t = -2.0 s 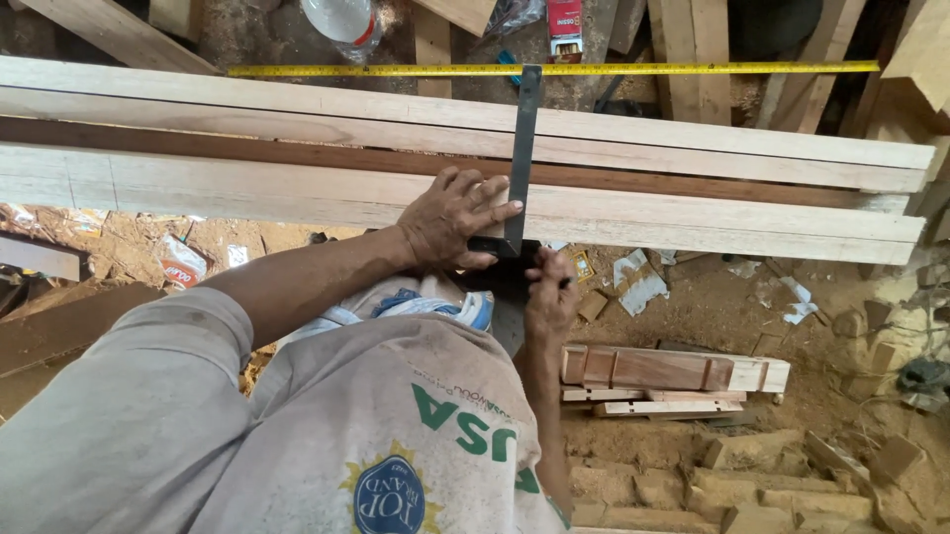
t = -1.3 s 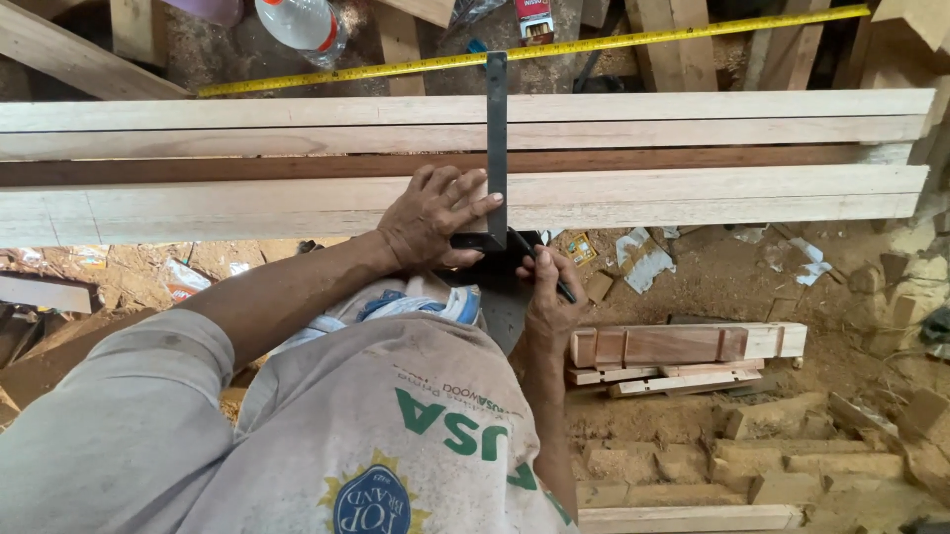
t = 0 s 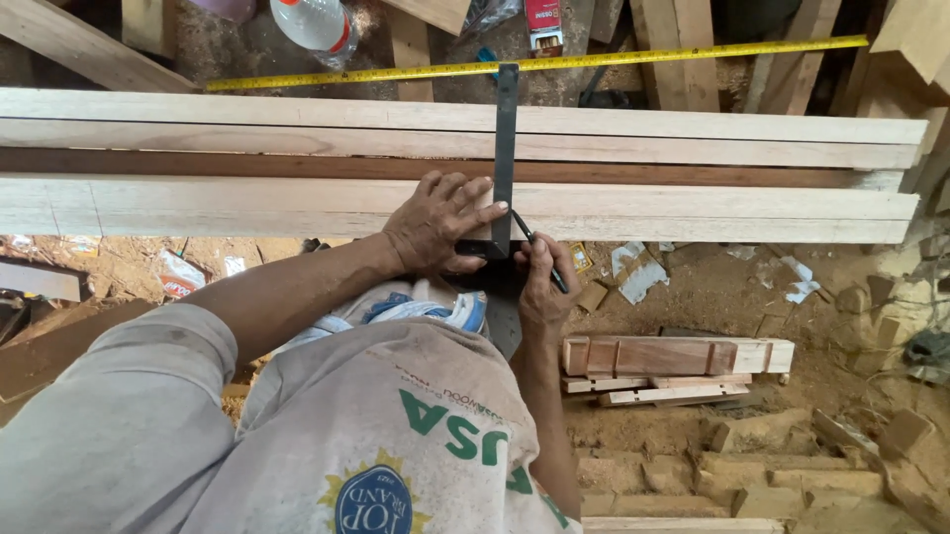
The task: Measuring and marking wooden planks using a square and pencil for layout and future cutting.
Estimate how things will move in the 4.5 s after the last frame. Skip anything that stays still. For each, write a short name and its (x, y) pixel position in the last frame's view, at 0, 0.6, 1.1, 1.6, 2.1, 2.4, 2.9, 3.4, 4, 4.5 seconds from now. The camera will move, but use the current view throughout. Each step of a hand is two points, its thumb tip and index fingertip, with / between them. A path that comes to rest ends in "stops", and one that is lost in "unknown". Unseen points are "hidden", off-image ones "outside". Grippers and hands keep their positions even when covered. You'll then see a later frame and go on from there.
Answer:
black pen: (540, 252) (541, 229) (540, 231) (554, 276) (533, 263) (532, 262) (531, 262) (544, 252) (534, 231) (531, 232)
right hand: (544, 237)/(540, 231) (546, 219)/(541, 212) (542, 216)/(536, 212) (550, 251)/(529, 256) (507, 247)/(508, 244) (506, 247)/(508, 245) (506, 246)/(507, 245) (581, 241)/(549, 230) (540, 222)/(536, 214) (534, 216)/(530, 217)

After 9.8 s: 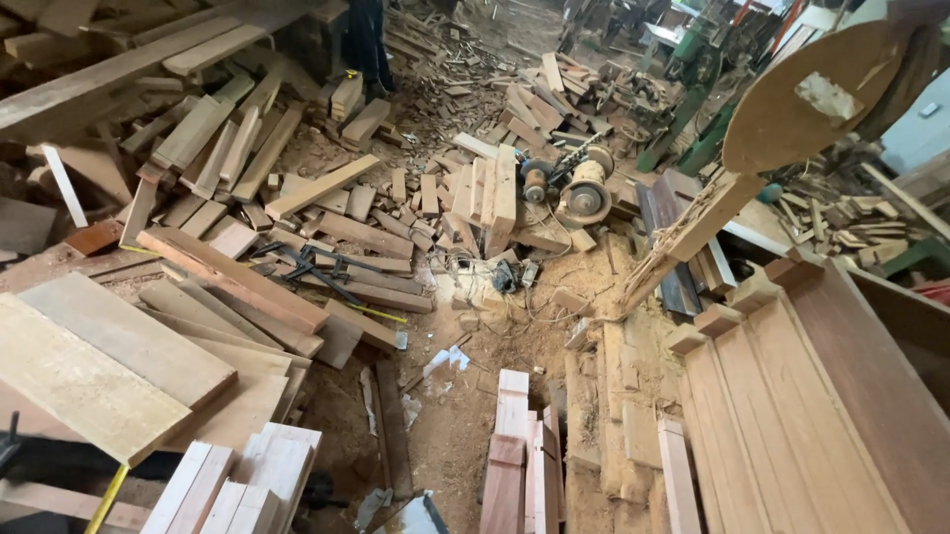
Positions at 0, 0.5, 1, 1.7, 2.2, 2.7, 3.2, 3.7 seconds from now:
metal try square: hidden hidden (454, 526) (439, 404) (239, 492) outside stops
black pen: hidden hidden hidden (480, 472) (330, 516) outside stops

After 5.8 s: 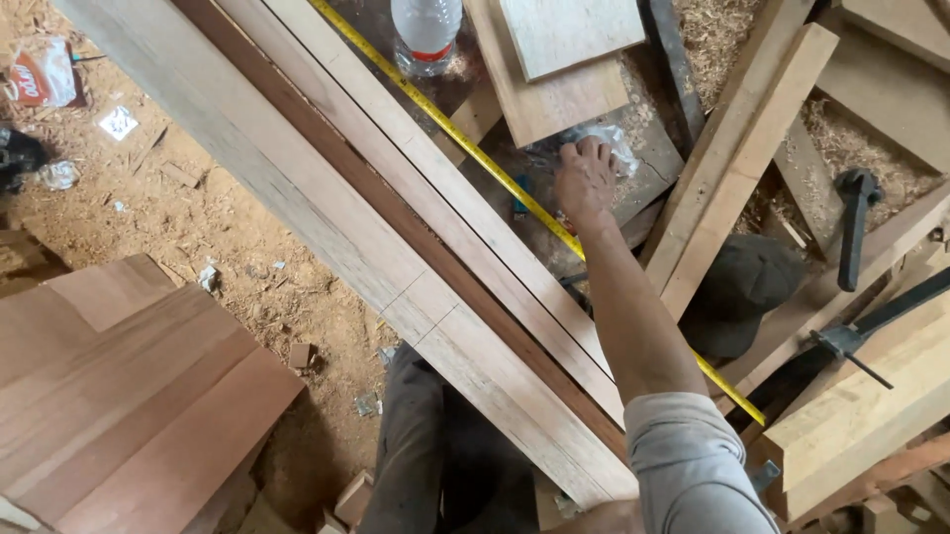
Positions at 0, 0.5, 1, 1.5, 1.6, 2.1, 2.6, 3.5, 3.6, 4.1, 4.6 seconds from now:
metal try square: hidden (744, 488) (696, 501) (711, 516) (685, 504) (694, 516) (697, 518) (696, 512) (698, 513) stops
right hand: (558, 173)/(568, 162) (602, 217)/(615, 216) outside outside/(620, 533) outside/(623, 529) outside outside outside outside stops

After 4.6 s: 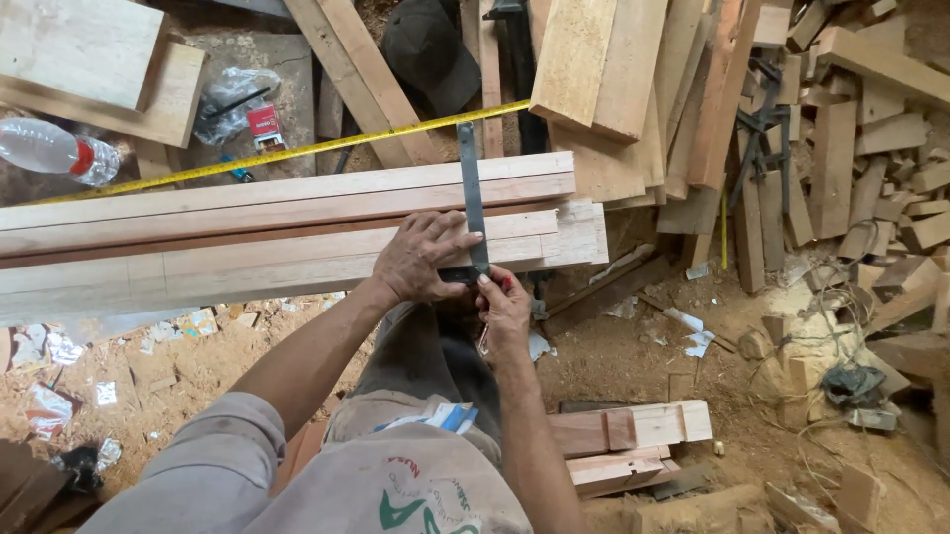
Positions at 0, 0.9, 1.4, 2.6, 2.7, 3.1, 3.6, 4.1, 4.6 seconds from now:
metal try square: (473, 208) (472, 213) (471, 210) (471, 209) (471, 210) (506, 204) (525, 202) stops
red-capped pen: (487, 323) (542, 276) (515, 249) (510, 254) (518, 268) (536, 294) (554, 283) stops
left hand: (464, 293)/(482, 238) (463, 291)/(481, 239) (465, 290)/(481, 238) (464, 290)/(480, 238) (462, 291)/(480, 239) (497, 288)/(513, 236) (512, 282)/(534, 229) stops
right hand: (480, 278)/(481, 270) (570, 254)/(526, 259) (503, 236)/(503, 232) (497, 241)/(491, 247) (504, 255)/(500, 267) (523, 279)/(515, 281) (528, 269)/(531, 267) stops

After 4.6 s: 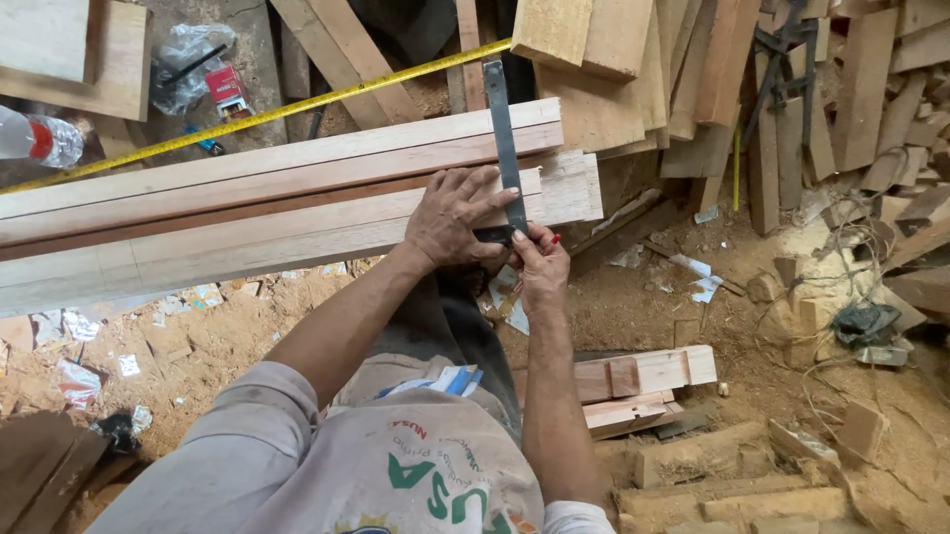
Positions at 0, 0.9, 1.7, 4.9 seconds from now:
red-capped pen: (545, 245) (564, 202) (559, 208) hidden
right hand: (515, 233)/(520, 227) (560, 180)/(549, 183) (544, 191)/(539, 198) (520, 357)/(524, 372)

